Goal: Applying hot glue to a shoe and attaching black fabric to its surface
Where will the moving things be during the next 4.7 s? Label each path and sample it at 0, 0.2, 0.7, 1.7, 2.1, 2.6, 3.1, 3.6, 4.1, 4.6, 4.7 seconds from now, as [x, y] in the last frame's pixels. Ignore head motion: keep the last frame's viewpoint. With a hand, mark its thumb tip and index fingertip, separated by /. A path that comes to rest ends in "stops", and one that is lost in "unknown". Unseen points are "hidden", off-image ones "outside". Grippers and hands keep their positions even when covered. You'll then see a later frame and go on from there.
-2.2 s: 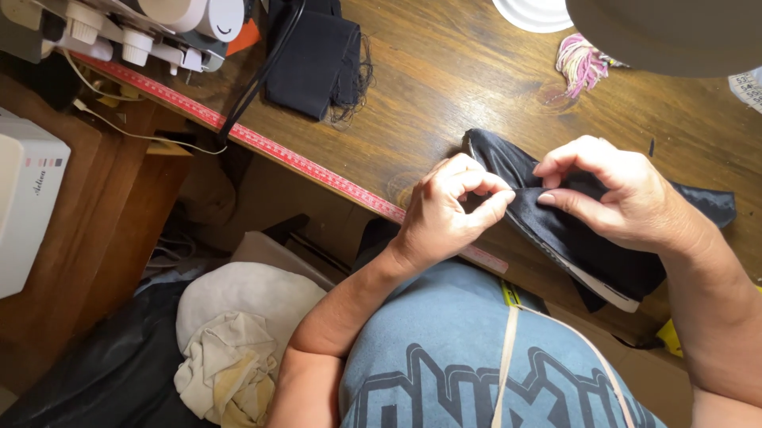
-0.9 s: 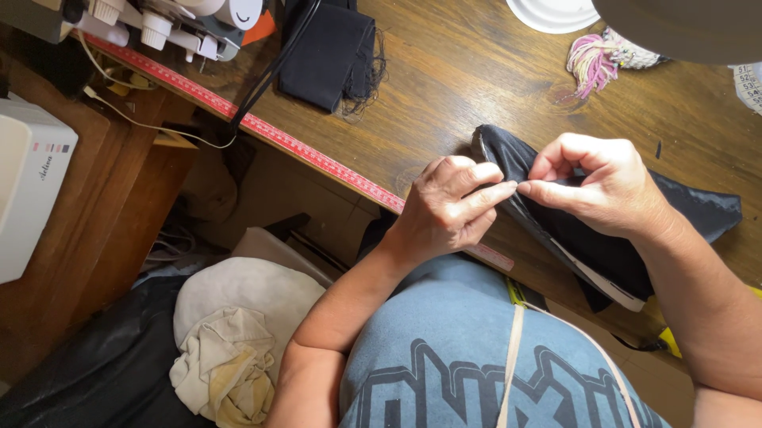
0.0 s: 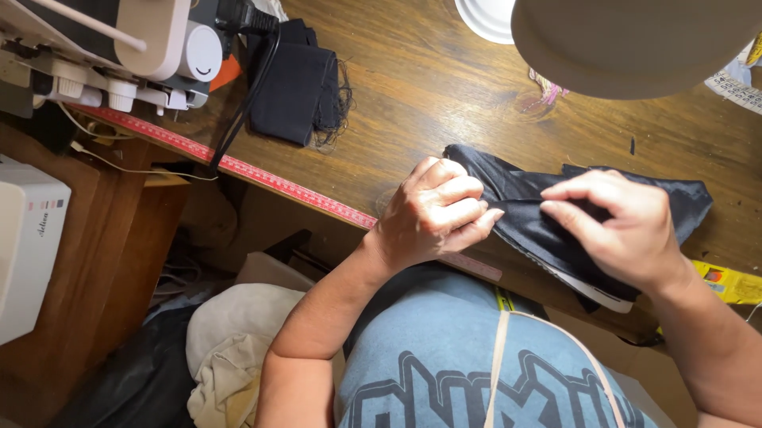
shoe covered in black satin fabric: [569, 224] [569, 224] [570, 238] [530, 217] [541, 211] [551, 214] [550, 215] [546, 205] stops
left hand: [501, 208]/[472, 217] [507, 206]/[474, 209] [485, 230]/[511, 231] [455, 242]/[473, 254] [477, 260]/[474, 240] [483, 224]/[492, 235] [513, 245]/[506, 225] [528, 255]/[525, 204] [513, 239]/[513, 238] [498, 240]/[517, 248] [503, 240]/[520, 249]
right hand: [546, 207]/[548, 199] [545, 204]/[545, 187] [553, 233]/[540, 193] [574, 280]/[617, 202] [594, 242]/[610, 220] [635, 302]/[625, 301] [612, 230]/[611, 225] [580, 250]/[577, 245] [604, 337]/[571, 309] [612, 256]/[603, 266] [613, 260]/[604, 271]

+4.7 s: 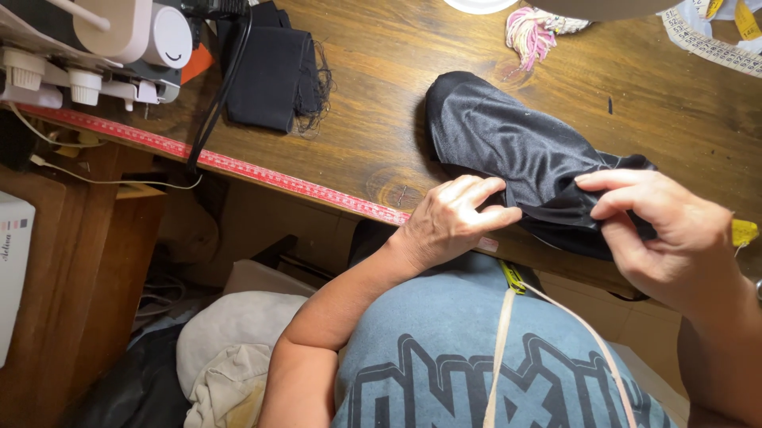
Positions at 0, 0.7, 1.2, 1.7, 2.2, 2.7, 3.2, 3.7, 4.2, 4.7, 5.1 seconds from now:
shoe covered in black satin fabric: [536, 166] [559, 175] [560, 173] [554, 182] [548, 186] [551, 185] [553, 182] [564, 179] [579, 180] [569, 179] [569, 175]
left hand: [495, 204]/[513, 211] [523, 223]/[547, 152] [547, 196]/[538, 191] [530, 191]/[549, 195] [574, 237]/[576, 227] [581, 216]/[585, 214] [586, 210]/[621, 204] [620, 229]/[643, 209] [571, 242]/[661, 216] [566, 233]/[648, 223] [571, 226]/[612, 226]
right hand: [606, 205]/[599, 217] [602, 240]/[656, 211] [607, 234]/[623, 238] [595, 270]/[581, 263] [595, 279]/[590, 267] [594, 236]/[604, 241] [587, 227]/[600, 238] [581, 221]/[595, 222] [583, 222]/[602, 226] [627, 256]/[634, 254] [637, 259]/[637, 241]

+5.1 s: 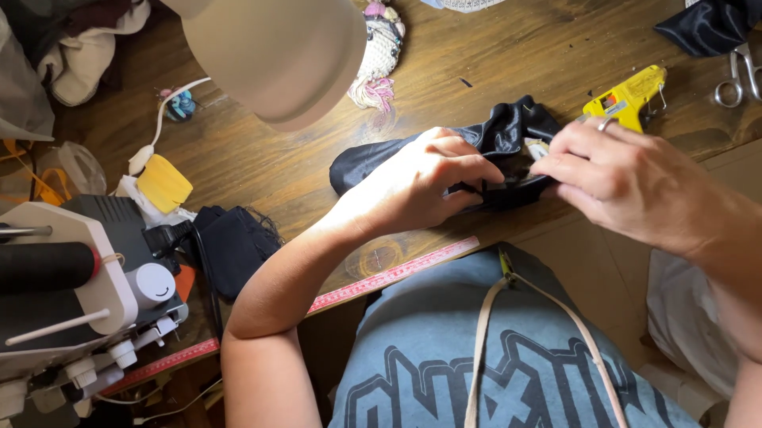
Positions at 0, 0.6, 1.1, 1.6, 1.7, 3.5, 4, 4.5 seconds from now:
shoe covered in black satin fabric: [452, 164] [460, 166] [473, 173] [471, 175] [470, 172] [448, 119] [473, 150] [437, 161]
left hand: [479, 199]/[500, 179] [497, 218]/[501, 204] [486, 158]/[470, 145] [461, 180]/[469, 140] [425, 199]/[424, 119] [393, 212]/[358, 183] [355, 180]/[408, 199] [376, 214]/[359, 214]
right hand: [559, 177]/[542, 167] [563, 163]/[582, 173] [599, 124]/[596, 116] [573, 147]/[582, 118] [573, 164]/[596, 134] [503, 58]/[516, 45] [563, 50]/[529, 64] [477, 164]/[484, 126]

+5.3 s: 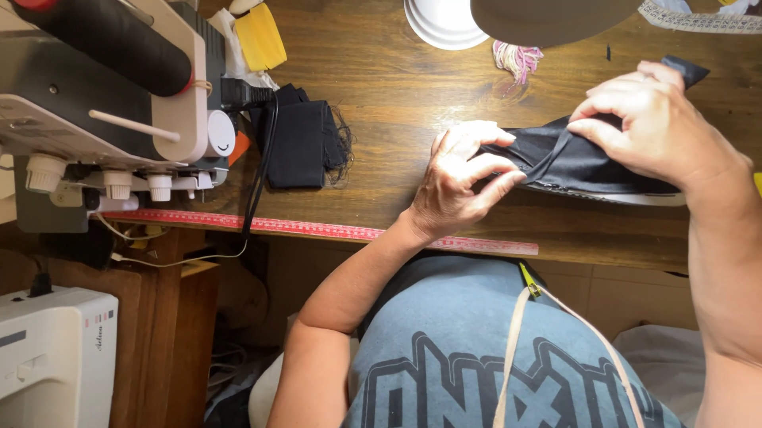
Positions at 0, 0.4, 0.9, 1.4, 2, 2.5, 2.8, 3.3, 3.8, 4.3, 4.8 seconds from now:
shoe covered in black satin fabric: [581, 157] [594, 156] [595, 152] [608, 143] [612, 144] [606, 142] [604, 142] [603, 139] [598, 142] [601, 146] [606, 142]
left hand: [519, 172]/[509, 170] [522, 178]/[515, 171] [523, 168]/[514, 158] [517, 164]/[517, 153] [535, 193]/[531, 173] [537, 190]/[522, 172] [534, 188]/[531, 169] [525, 190]/[514, 162] [524, 190]/[515, 163] [531, 191]/[539, 173] [528, 186]/[519, 172]
right hand: [575, 123]/[581, 126] [567, 164]/[548, 161] [561, 158]/[550, 148] [577, 179]/[579, 168] [556, 193]/[568, 180] [545, 185]/[559, 181] [544, 186]/[559, 179] [543, 184]/[544, 172] [541, 185]/[535, 175] [552, 187]/[560, 182] [545, 194]/[557, 180]

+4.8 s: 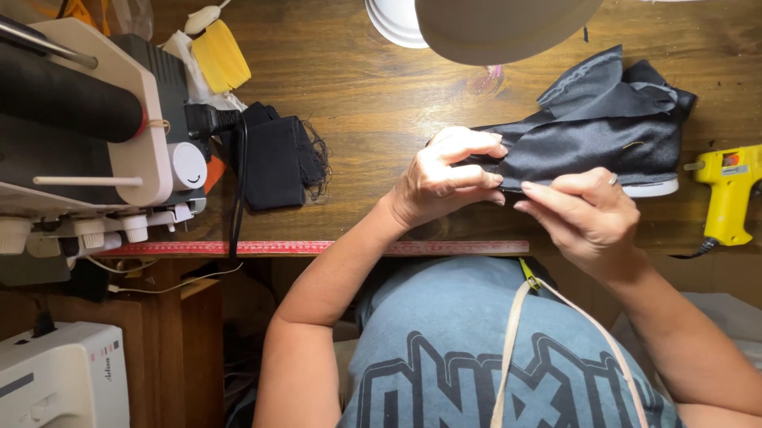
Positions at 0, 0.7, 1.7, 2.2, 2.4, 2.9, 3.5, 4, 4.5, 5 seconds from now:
shoe covered in black satin fabric: [577, 147] [574, 144] [574, 152] [581, 150] [622, 140] [618, 151] [626, 155] [617, 144] [609, 144] [595, 145]
left hand: [503, 197]/[492, 184] [505, 195]/[489, 182] [497, 205]/[476, 180] [499, 203]/[493, 174] [500, 199]/[507, 171] [506, 195]/[516, 186] [510, 191]/[519, 185] [508, 189]/[511, 183] [503, 201]/[496, 193] [493, 235]/[469, 210]
right hand: [522, 201]/[532, 188] [525, 188]/[547, 187] [530, 197]/[560, 189] [519, 195]/[536, 190] [524, 192]/[507, 191] [540, 200]/[539, 191] [560, 202]/[548, 197] [548, 193]/[584, 189] [536, 181]/[552, 187] [539, 179]/[551, 191]

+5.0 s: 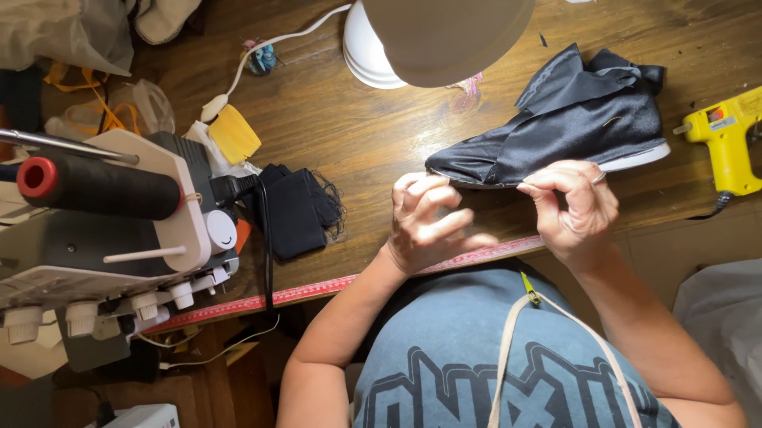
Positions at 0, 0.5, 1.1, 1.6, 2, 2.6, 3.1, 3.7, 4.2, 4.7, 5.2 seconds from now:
shoe covered in black satin fabric: [562, 133] [570, 129] [565, 129] [566, 129] [568, 127] [573, 131] [572, 129] [568, 128] [561, 133] [623, 119] [575, 108]
left hand: [495, 233]/[467, 216] [500, 188]/[495, 177] [499, 185]/[495, 179] [500, 183]/[496, 178] [501, 184]/[496, 179] [527, 188]/[533, 180] [545, 184]/[540, 176] [568, 186]/[573, 181] [553, 177]/[582, 159] [558, 176]/[525, 99] [530, 181]/[511, 124]
right hand: [522, 174]/[536, 182] [526, 176]/[540, 174] [534, 182]/[560, 170] [545, 176]/[545, 164] [533, 177]/[542, 163] [535, 180]/[542, 179] [578, 176]/[621, 152] [591, 177]/[623, 153] [616, 174]/[679, 142] [597, 157]/[711, 94] [547, 172]/[659, 98]

